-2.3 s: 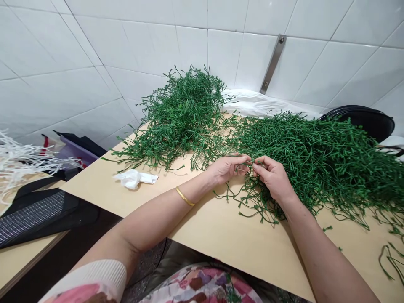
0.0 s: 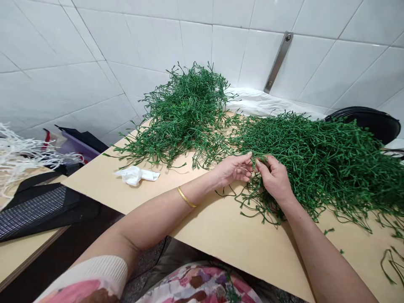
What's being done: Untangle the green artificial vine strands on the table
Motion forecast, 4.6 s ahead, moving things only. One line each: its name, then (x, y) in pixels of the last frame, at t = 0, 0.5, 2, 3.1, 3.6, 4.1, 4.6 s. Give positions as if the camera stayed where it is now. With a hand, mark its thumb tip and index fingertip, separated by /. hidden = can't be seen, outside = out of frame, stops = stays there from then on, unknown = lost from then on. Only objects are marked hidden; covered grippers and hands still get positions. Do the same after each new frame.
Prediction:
green vine strand bunch: (255, 172) (256, 173) (255, 174) (255, 175) (257, 177) (261, 173) (262, 182)
left hand: (251, 152)/(252, 164) (248, 169)/(255, 165) (252, 166)/(255, 154) (257, 158)/(258, 166) (263, 161)/(262, 160) (260, 152)/(261, 152) (254, 144)/(254, 147)
right hand: (257, 161)/(256, 166) (260, 160)/(259, 165) (253, 164)/(253, 168) (250, 167)/(254, 179) (253, 164)/(249, 170) (258, 157)/(258, 166) (256, 168)/(256, 169)

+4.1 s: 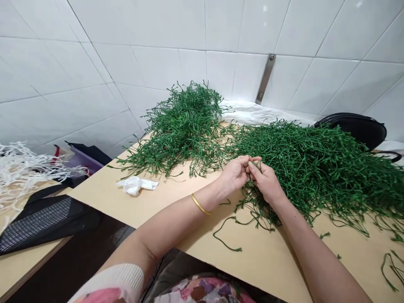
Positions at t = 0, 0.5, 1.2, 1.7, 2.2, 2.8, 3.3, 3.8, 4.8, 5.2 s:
green vine strand bunch: (252, 178) (253, 187) hidden hidden hidden hidden hidden hidden hidden hidden
green vine sprig: hidden hidden hidden hidden hidden (244, 179) (236, 178) (234, 195) (236, 191) (231, 201)
left hand: (252, 159)/(251, 158) (245, 152)/(244, 155) (239, 142)/(237, 147) (238, 144)/(237, 150) (250, 162)/(249, 168) (231, 166)/(236, 173) (234, 165)/(241, 163) (234, 168)/(243, 165) (233, 167)/(230, 168) (233, 171)/(229, 169)
right hand: (248, 163)/(249, 172) (246, 174)/(247, 175) (225, 198)/(222, 184) (230, 181)/(232, 170) (266, 166)/(267, 161) (260, 182)/(259, 187) (249, 181)/(247, 185) (244, 180)/(242, 188) (239, 189)/(240, 194) (249, 180)/(244, 178)

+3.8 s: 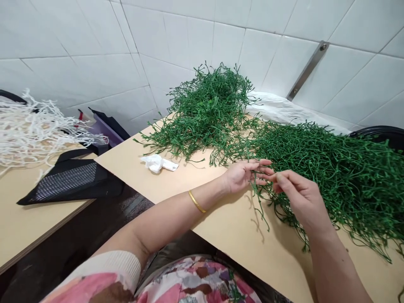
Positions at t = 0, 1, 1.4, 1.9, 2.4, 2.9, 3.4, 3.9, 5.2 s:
green vine sprig: (259, 192) (259, 189) (252, 197) (249, 199) (246, 196) (244, 195) (245, 195) (250, 199) (261, 208)
left hand: (261, 165)/(272, 164) (259, 163)/(256, 164) (258, 168)/(255, 165) (264, 172)/(258, 171) (264, 170)/(255, 169) (265, 172)/(258, 172) (271, 177)/(262, 177) (261, 165)/(254, 168) (261, 169)/(259, 170)
right hand: (276, 180)/(269, 187) (262, 187)/(262, 193) (280, 181)/(275, 177) (274, 180)/(268, 180) (269, 182)/(266, 184) (275, 179)/(267, 174) (269, 182)/(264, 184) (264, 187)/(260, 192) (263, 183)/(260, 187)

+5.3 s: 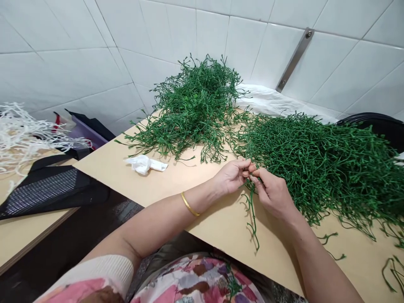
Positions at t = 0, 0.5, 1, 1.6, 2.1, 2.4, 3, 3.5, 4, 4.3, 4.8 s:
green vine sprig: (251, 202) (228, 187) (230, 190) (233, 190) (233, 189) (235, 191) (254, 200) (250, 197) (241, 198) (232, 194) (258, 182)
left hand: (249, 158)/(246, 162) (251, 161)/(246, 161) (255, 163)/(248, 166) (259, 166)/(253, 166) (254, 161)/(248, 162) (256, 163)/(248, 162) (258, 169)/(250, 166) (260, 169)/(258, 166) (263, 173)/(255, 173) (261, 173)/(253, 172) (265, 180)/(253, 176)
right hand: (254, 180)/(252, 184) (274, 167)/(279, 155) (262, 176)/(260, 175) (255, 177)/(256, 174) (270, 170)/(267, 170) (260, 175)/(257, 170) (259, 173)/(258, 176) (261, 173)/(258, 174) (259, 176)/(261, 178) (258, 176)/(259, 177) (265, 178)/(270, 188)

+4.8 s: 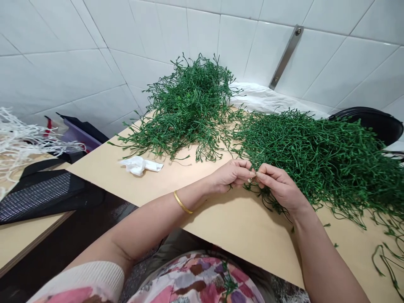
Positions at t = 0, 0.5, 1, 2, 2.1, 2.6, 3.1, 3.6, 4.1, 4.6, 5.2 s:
green vine sprig: (251, 178) (244, 178) (246, 176) (247, 175) (247, 175) (254, 175) (254, 176) (254, 169) (241, 188) (242, 174) (248, 179)
left hand: (258, 176)/(246, 173) (252, 175)/(246, 172) (252, 170)/(242, 168) (254, 172)/(242, 171) (254, 171)/(245, 171) (258, 171)/(253, 174) (261, 171)/(252, 175) (262, 180)/(247, 180) (253, 172)/(250, 173) (259, 169)/(248, 172) (260, 173)/(254, 168)
right hand: (258, 174)/(263, 184) (292, 172)/(291, 182) (257, 175)/(248, 169) (253, 173)/(248, 167) (253, 172)/(247, 165) (257, 167)/(260, 179) (261, 164)/(262, 177) (256, 171)/(264, 186) (280, 168)/(282, 190) (268, 163)/(270, 159) (269, 161)/(272, 154)

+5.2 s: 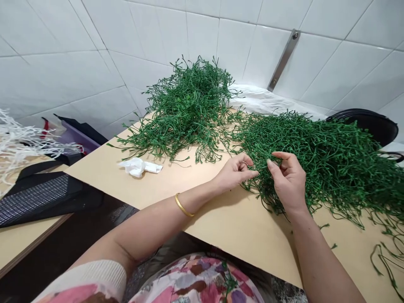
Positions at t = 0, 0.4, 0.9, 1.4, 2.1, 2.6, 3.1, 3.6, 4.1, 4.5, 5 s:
green vine sprig: (247, 179) (248, 178) (232, 183) (222, 197) (222, 193) (223, 190) (223, 193) (222, 191) (234, 183) stops
left hand: (260, 173)/(254, 169) (260, 174)/(250, 174) (249, 163)/(243, 166) (249, 164)/(242, 164) (251, 166)/(241, 166) (253, 179)/(248, 176) (250, 166)/(248, 169) (251, 161)/(240, 166) (256, 165)/(245, 172) (251, 165)/(242, 170) (256, 165)/(243, 173)
right hand: (268, 162)/(271, 155) (267, 161)/(272, 150) (258, 171)/(251, 161) (256, 170)/(251, 163) (264, 170)/(252, 160) (276, 169)/(266, 158) (257, 172)/(251, 163) (256, 170)/(249, 175) (252, 172)/(247, 167) (250, 175)/(246, 164) (252, 173)/(248, 173)

